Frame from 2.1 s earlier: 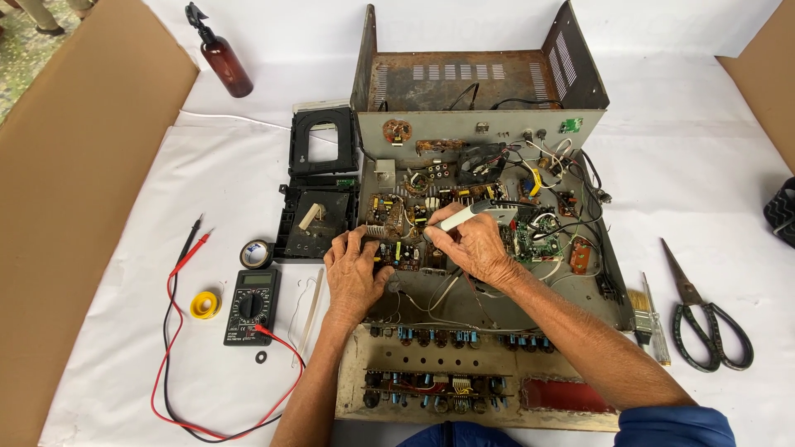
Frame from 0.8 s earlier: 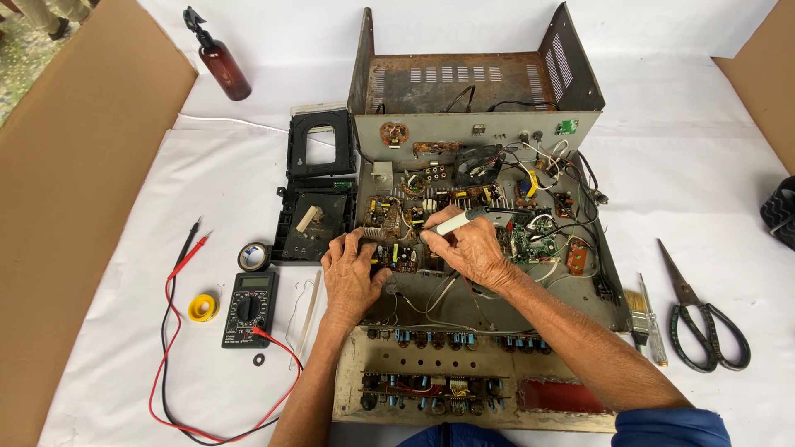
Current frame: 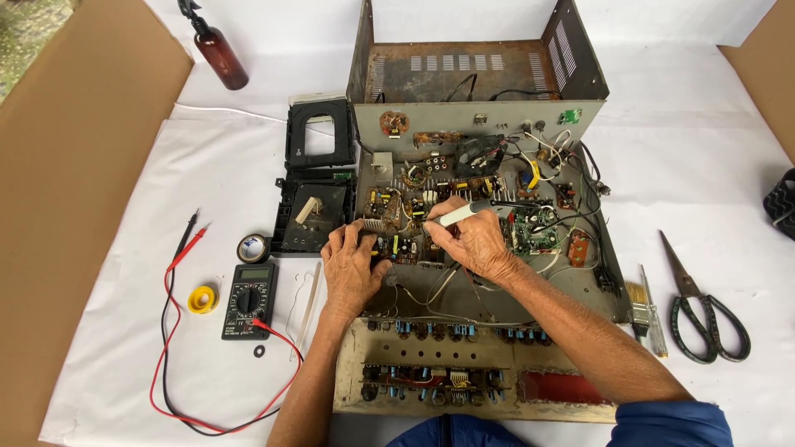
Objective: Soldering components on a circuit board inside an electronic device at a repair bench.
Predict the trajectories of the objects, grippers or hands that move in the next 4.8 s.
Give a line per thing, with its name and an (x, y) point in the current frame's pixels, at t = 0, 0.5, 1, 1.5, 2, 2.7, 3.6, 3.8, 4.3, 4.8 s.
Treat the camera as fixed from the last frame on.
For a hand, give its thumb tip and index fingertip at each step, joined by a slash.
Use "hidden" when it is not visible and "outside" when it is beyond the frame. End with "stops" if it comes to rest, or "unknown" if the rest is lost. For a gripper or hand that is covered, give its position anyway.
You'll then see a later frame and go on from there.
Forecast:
white and grey soldering iron: (456, 215) (454, 216) (454, 219) (452, 223) (446, 229) (446, 228) (446, 228) (443, 229) stops
right hand: (421, 218)/(431, 218) (422, 224)/(431, 221) (427, 225)/(431, 219) (427, 229)/(431, 221) (425, 234)/(431, 231) (425, 231)/(430, 226) (425, 233)/(429, 226) (422, 236)/(428, 227) (422, 236)/(429, 227) (424, 243)/(435, 237)

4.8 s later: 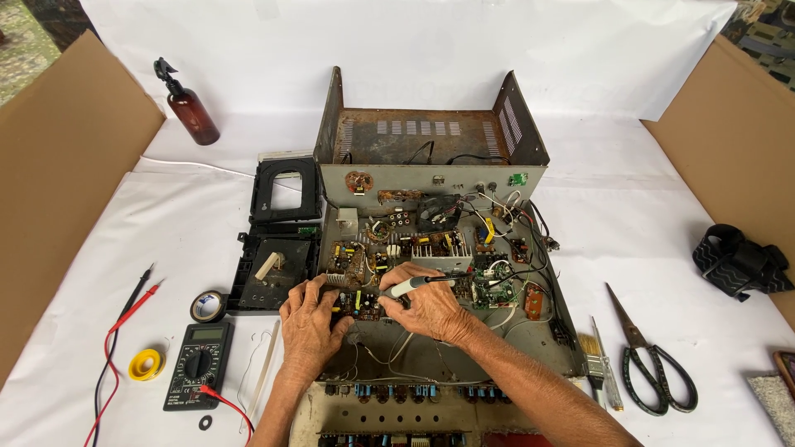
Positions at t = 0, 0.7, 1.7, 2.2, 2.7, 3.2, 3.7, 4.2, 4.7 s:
right hand: (384, 299)/(396, 293) (383, 289)/(388, 284) (384, 299)/(387, 285) (377, 298)/(390, 296) (380, 290)/(387, 283) (384, 295)/(389, 286) (380, 291)/(396, 293) (377, 297)/(386, 286) (376, 290)/(382, 279)

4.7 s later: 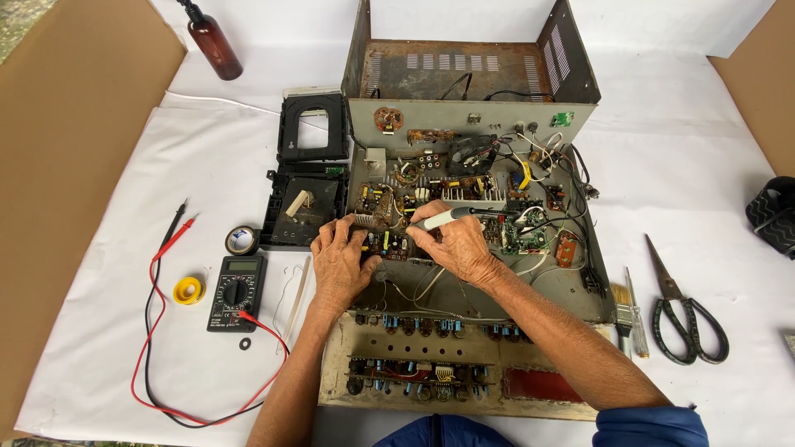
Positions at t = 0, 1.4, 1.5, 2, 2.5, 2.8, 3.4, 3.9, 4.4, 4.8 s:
white and grey soldering iron: (439, 220) (442, 222) (440, 222) (435, 228) (434, 229) (430, 235) (420, 255) (411, 263) (406, 271) (403, 271)
left hand: (378, 259)/(364, 237) (378, 261)/(364, 238) (378, 261)/(363, 238) (378, 262)/(362, 239) (376, 260)/(364, 236) (375, 245)/(376, 230) (429, 262)/(420, 251) (422, 262)/(419, 253) (416, 267)/(421, 256) (415, 266)/(418, 257)
right hand: (407, 228)/(414, 217) (410, 239)/(415, 215) (412, 234)/(424, 235) (418, 248)/(436, 250) (411, 239)/(418, 233) (406, 241)/(419, 238) (410, 263)/(405, 243) (570, 370)/(554, 344) outside outside

